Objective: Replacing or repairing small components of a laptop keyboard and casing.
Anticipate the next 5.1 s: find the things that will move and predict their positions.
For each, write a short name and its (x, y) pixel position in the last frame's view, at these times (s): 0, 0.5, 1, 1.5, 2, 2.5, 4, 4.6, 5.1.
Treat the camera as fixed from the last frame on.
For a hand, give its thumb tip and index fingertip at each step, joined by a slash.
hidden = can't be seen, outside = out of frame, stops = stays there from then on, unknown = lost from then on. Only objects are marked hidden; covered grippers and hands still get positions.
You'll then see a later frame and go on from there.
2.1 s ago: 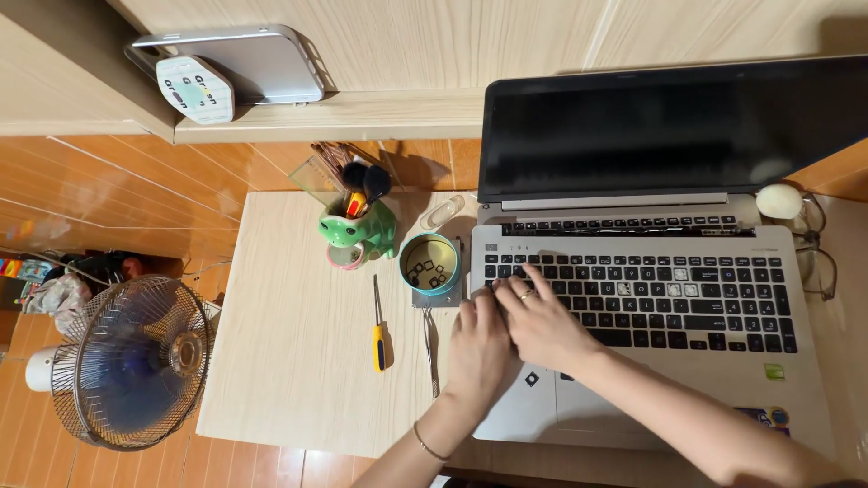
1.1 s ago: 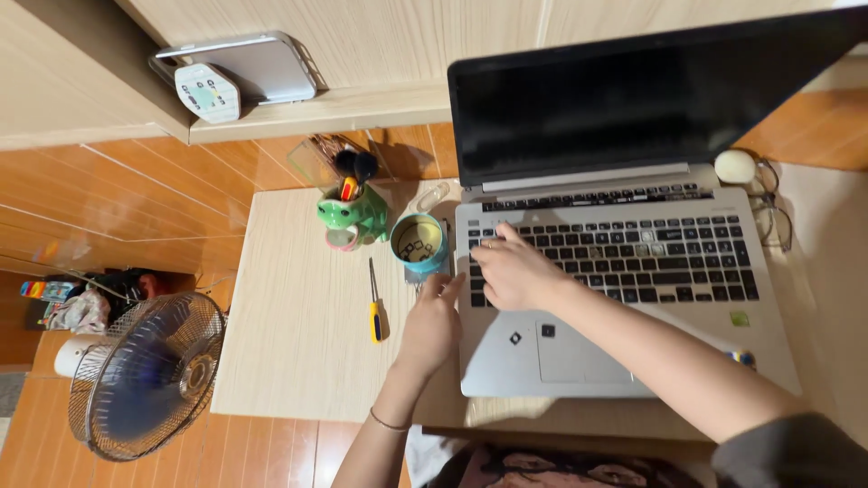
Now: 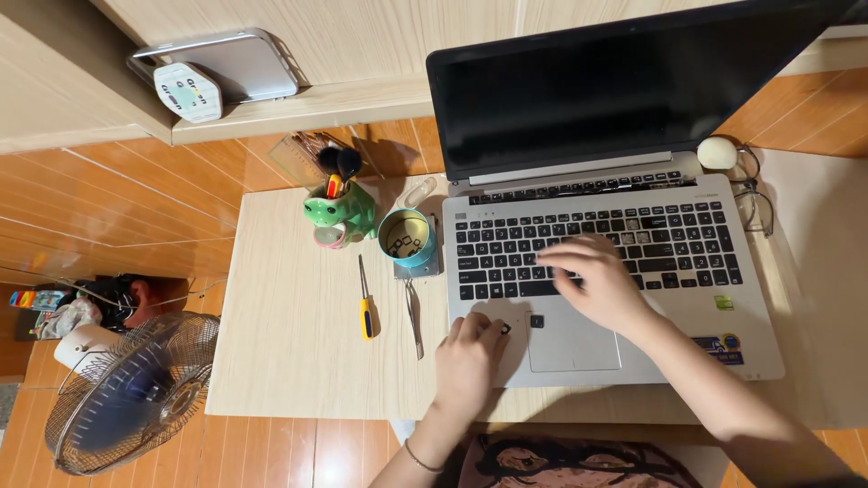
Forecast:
black square keycap: hidden (601, 320) (595, 325) (603, 362) (589, 343) (589, 355) (619, 427) stops
small black key hinge clip: (505, 328) (502, 330) (499, 332) (496, 335) (496, 339) (514, 345) (600, 449) (594, 445) (590, 432)
left hand: (503, 340)/(497, 325) (517, 332)/(518, 317) (497, 348)/(494, 327) (497, 343)/(493, 326) (492, 344)/(489, 335) (513, 350)/(510, 337) (571, 447)/(601, 460) (584, 465)/(599, 460) (592, 456)/(595, 454)
right hand: (552, 271)/(541, 267) (602, 337)/(607, 314) (607, 326)/(608, 328) (612, 351)/(620, 364) (606, 334)/(598, 333) (614, 343)/(591, 334) (648, 434)/(628, 403) (647, 426)/(623, 403) (645, 424)/(616, 399)

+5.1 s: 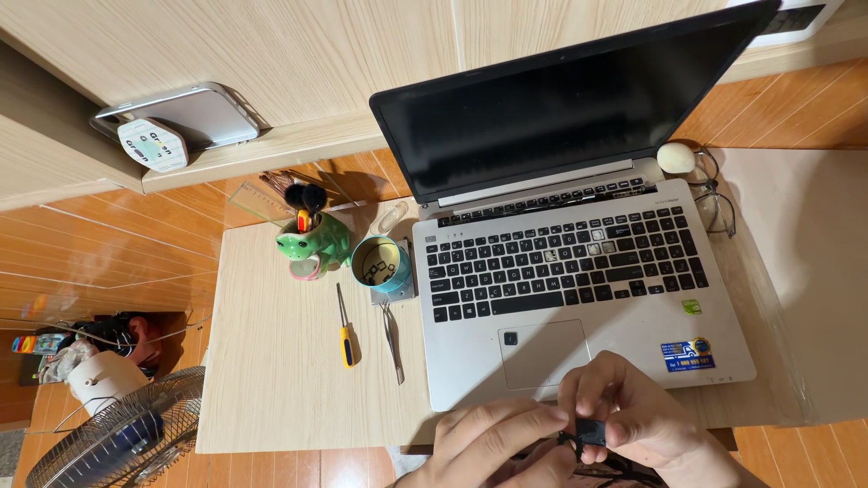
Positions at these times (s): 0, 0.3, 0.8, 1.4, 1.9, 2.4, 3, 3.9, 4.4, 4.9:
black square keycap: (590, 431) (590, 434) (588, 426) (592, 421) (584, 419) (579, 413) (573, 400) (565, 384) stops
small black key hinge clip: (567, 439) (568, 440) (567, 436) (581, 435) (581, 423) (578, 415) (570, 402) (562, 384) (560, 382) (557, 379)
left hand: (559, 466)/(559, 464) (567, 473)/(564, 457) (570, 459)/(556, 443) (581, 455)/(573, 440) (572, 439)/(562, 428) (569, 427)/(556, 421) (560, 410)/(553, 404) (557, 398)/(552, 394) (558, 395)/(553, 395) (550, 390)/(547, 390)
right hand: (616, 428)/(591, 404) (620, 427)/(594, 412) (614, 420)/(592, 403) (618, 418)/(594, 398) (612, 412)/(587, 393) (607, 406)/(582, 389) (602, 393)/(582, 382) (585, 392)/(574, 388) (585, 390)/(572, 386) (589, 382)/(573, 385)

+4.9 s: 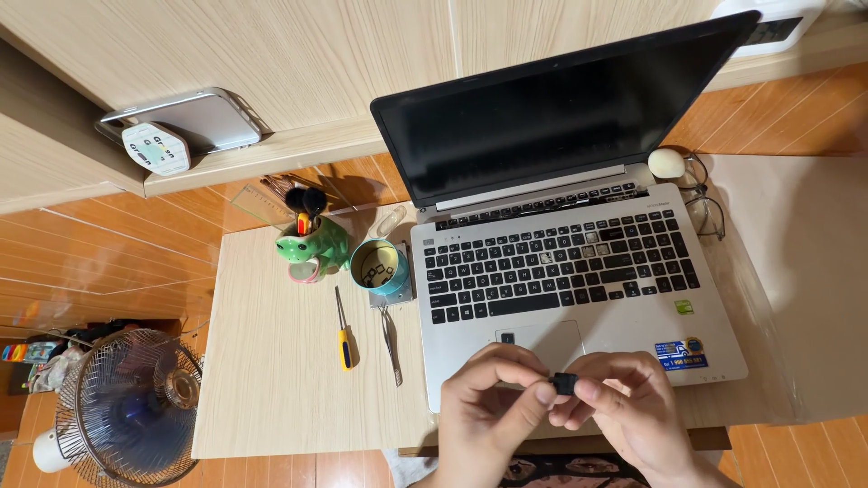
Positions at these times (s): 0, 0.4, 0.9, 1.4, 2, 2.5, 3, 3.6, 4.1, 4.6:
black square keycap: (564, 384) (566, 419) (547, 344) stops
black square keycap: (507, 338) (507, 338) (507, 338) (496, 324) (507, 317) (517, 330) (535, 358) (556, 423) (566, 436) (555, 378)
small black key hinge clip: (555, 381) (515, 361) (471, 338) (465, 347) (471, 335) (481, 347) (493, 359) hidden hidden hidden
thin black square hinge frame: hidden hidden hidden hidden (486, 384) (489, 384) (492, 372) (495, 358) stops
left hand: (549, 391)/(545, 392) (537, 436)/(541, 419) (466, 348)/(464, 341) (459, 353)/(457, 347) (467, 344)/(471, 342) (483, 404)/(482, 393) (486, 360)/(489, 360) (522, 442)/(547, 437) (531, 444)/(554, 445) (549, 396)/(546, 381)
right hand: (587, 384)/(571, 388) (585, 410)/(581, 418) (553, 350)/(556, 346) (509, 343)/(510, 326) (528, 326)/(529, 329) (543, 338)/(541, 342) (562, 360)/(563, 365) (579, 421)/(588, 430) (583, 443)/(586, 439) (566, 381)/(571, 379)

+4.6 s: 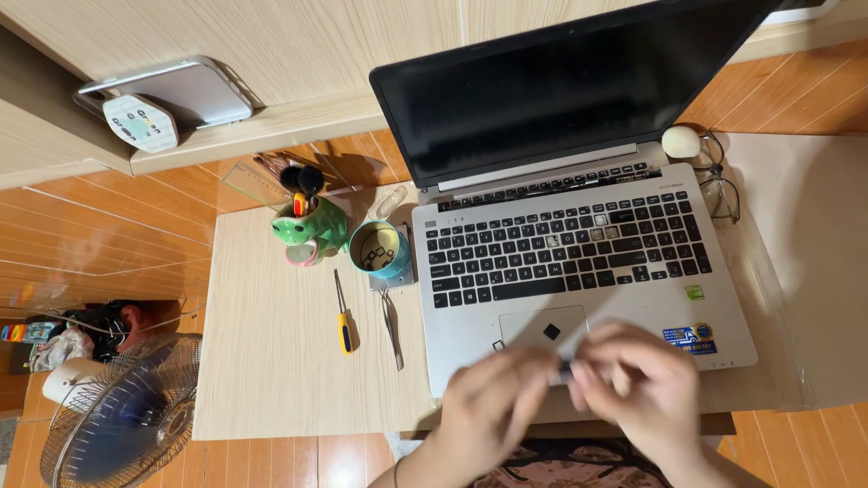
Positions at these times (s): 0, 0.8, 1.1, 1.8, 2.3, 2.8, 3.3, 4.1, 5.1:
black square keycap: (566, 367) (561, 277) (559, 282) (564, 291) (590, 367) (580, 352) (597, 355) (585, 350) (626, 371)
small black key hinge clip: hidden hidden hidden hidden (546, 330) (564, 344) (573, 353) (561, 365) (566, 362)
left hand: (554, 383)/(551, 367) (525, 426)/(531, 402) (536, 426)/(528, 389) (530, 390)/(528, 383) (531, 332)/(536, 330) (555, 350)/(554, 348) (553, 350)/(555, 327) (553, 366)/(550, 353) (549, 364)/(552, 357)
right hand: (570, 365)/(576, 364) (580, 289)/(576, 287) (577, 291)/(573, 289) (580, 297)/(574, 295) (594, 365)/(589, 361) (590, 356)/(593, 351) (601, 357)/(607, 361) (595, 355)/(592, 354) (647, 399)/(604, 360)

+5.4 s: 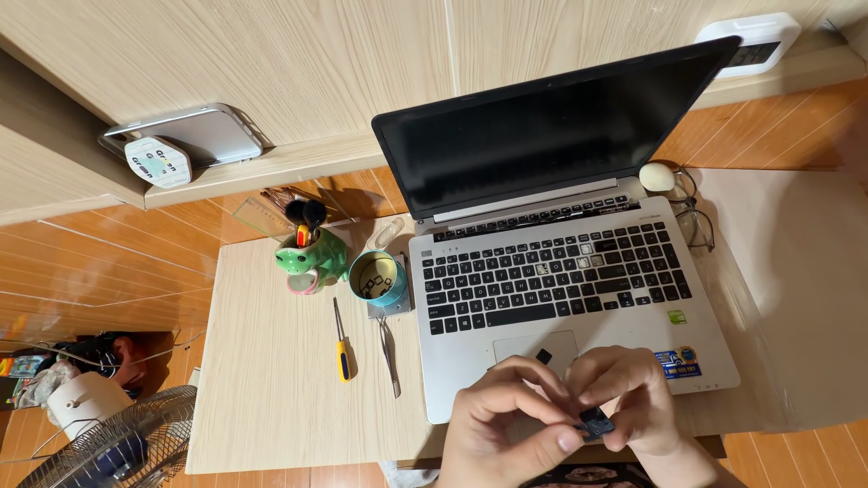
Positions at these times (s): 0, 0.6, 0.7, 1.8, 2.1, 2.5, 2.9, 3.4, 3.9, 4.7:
black square keycap: (597, 422) (592, 412) (592, 413) (577, 394) (578, 396) (579, 396) (577, 395) (571, 390) (567, 387) (571, 380)
small black key hinge clip: (585, 430) (585, 416) (585, 416) (570, 394) (573, 396) (573, 396) (571, 395) (567, 390) (564, 387) (567, 380)
left hand: (574, 439)/(565, 425) (580, 427)/(572, 414) (579, 425)/(571, 412) (566, 403)/(557, 396) (568, 401)/(556, 401) (568, 403)/(555, 397) (570, 402)/(553, 402) (564, 397)/(546, 388) (562, 397)/(545, 384) (568, 388)/(559, 374)
right hand: (624, 447)/(587, 405) (619, 434)/(584, 394) (623, 434)/(583, 396) (596, 404)/(568, 375) (605, 405)/(569, 377) (597, 409)/(567, 376) (595, 407)/(567, 378) (585, 405)/(564, 372) (579, 393)/(572, 373) (586, 389)/(585, 371)

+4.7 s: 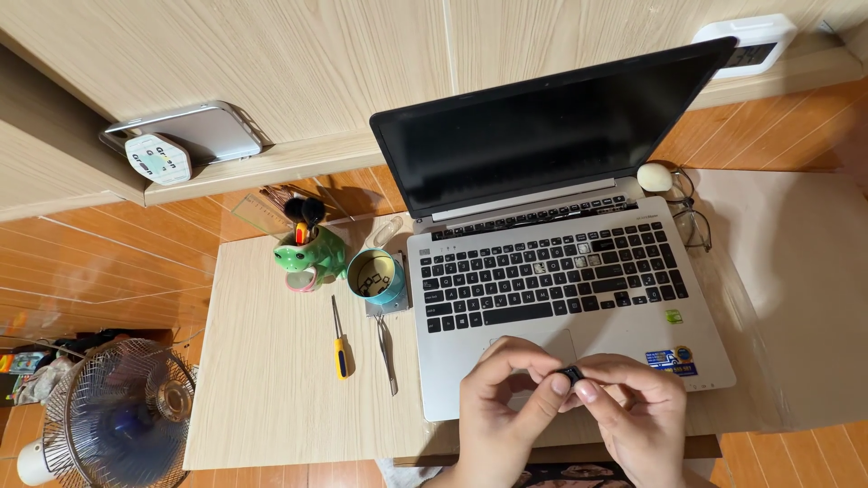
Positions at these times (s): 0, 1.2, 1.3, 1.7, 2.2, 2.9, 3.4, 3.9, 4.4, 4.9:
black square keycap: (571, 375) (578, 389) (577, 387) (591, 380) (605, 395) (587, 386) (579, 377) (575, 363) stops
small black key hinge clip: (567, 375) (573, 388) (572, 387) (555, 377) (587, 401) (581, 385) (573, 374) (542, 356) (544, 360) (561, 368)
left hand: (568, 382)/(560, 368) (569, 391)/(568, 374) (570, 390)/(570, 375) (540, 380)/(541, 368) (571, 404)/(577, 384) (575, 394)/(571, 381) (570, 385)/(563, 374) (535, 360)/(550, 339) (534, 367)/(535, 352) (547, 377)/(542, 367)
right hand: (586, 385)/(585, 368) (578, 407)/(581, 358) (577, 414)/(577, 367) (601, 403)/(590, 361) (637, 390)/(594, 380) (614, 376)/(584, 370) (605, 367)/(573, 375) (598, 348)/(561, 362) (599, 355)/(563, 363) (601, 356)/(562, 354)

